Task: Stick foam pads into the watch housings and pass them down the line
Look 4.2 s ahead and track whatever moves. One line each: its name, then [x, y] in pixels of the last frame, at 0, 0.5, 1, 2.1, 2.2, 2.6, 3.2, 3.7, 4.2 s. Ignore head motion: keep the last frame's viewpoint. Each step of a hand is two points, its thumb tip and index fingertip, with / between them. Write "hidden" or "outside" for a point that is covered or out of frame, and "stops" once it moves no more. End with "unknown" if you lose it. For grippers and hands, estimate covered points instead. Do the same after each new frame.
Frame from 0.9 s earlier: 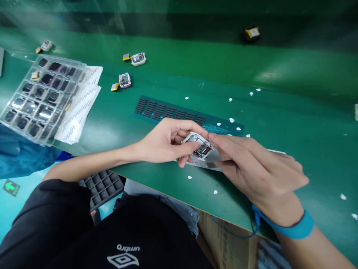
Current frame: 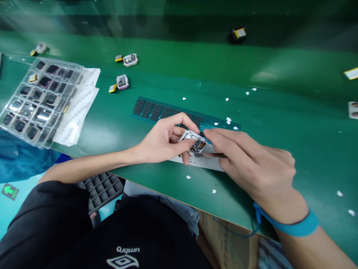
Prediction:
white watch housing: [194, 143] [192, 144] [191, 148] [191, 152] [192, 151] [193, 151] [192, 152] [191, 152] [199, 152]
metal tweezers: [217, 155] [219, 165] hidden [271, 132] [246, 133] [241, 136] [237, 136] [244, 134] [294, 124]
left hand: [200, 147]/[195, 135] [198, 148]/[190, 137] [201, 147]/[189, 148] [194, 151]/[198, 151] [193, 151]/[198, 151] [194, 151]/[198, 152] [193, 151]/[195, 152] [196, 152]/[194, 152] [207, 158]/[214, 147]
right hand: [221, 143]/[201, 133] [212, 151]/[202, 135] [214, 150]/[204, 132] [249, 115]/[229, 147] [227, 124]/[218, 150] [211, 141]/[211, 154] [214, 143]/[212, 156] [221, 136]/[217, 151] [263, 117]/[242, 137]

